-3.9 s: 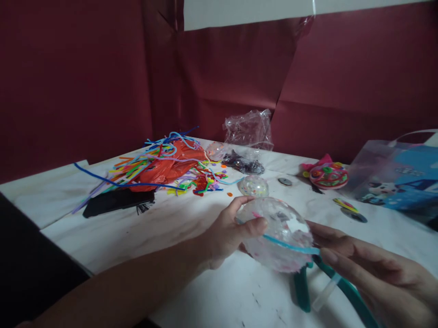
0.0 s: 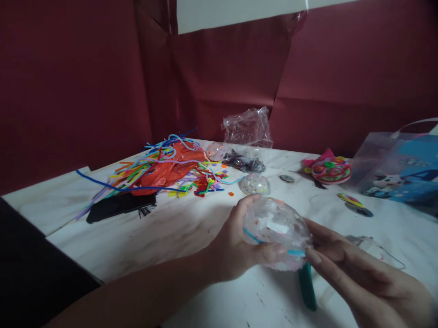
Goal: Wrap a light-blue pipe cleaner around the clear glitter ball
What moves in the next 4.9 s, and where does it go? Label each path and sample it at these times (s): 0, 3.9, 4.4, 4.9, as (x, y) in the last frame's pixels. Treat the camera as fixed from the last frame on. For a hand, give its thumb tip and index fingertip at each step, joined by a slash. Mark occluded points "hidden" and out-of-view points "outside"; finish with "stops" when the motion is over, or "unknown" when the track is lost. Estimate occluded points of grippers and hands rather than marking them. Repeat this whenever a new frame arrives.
large clear glitter ball: (276, 232) (287, 234) stops
light-blue pipe cleaner: (298, 253) (310, 259) (314, 258) (311, 254)
left hand: (287, 254)/(259, 199) (271, 229)/(262, 198) (283, 240)/(262, 202) (279, 238)/(263, 201)

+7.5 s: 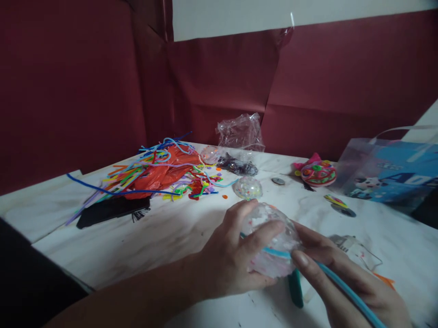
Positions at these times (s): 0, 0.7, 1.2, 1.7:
large clear glitter ball: (271, 240) (271, 237) (279, 247) (278, 252)
light-blue pipe cleaner: (289, 257) (296, 268) (309, 259) (313, 248)
left hand: (278, 281)/(282, 227) (283, 286)/(281, 232) (289, 305)/(281, 226) (288, 313)/(279, 237)

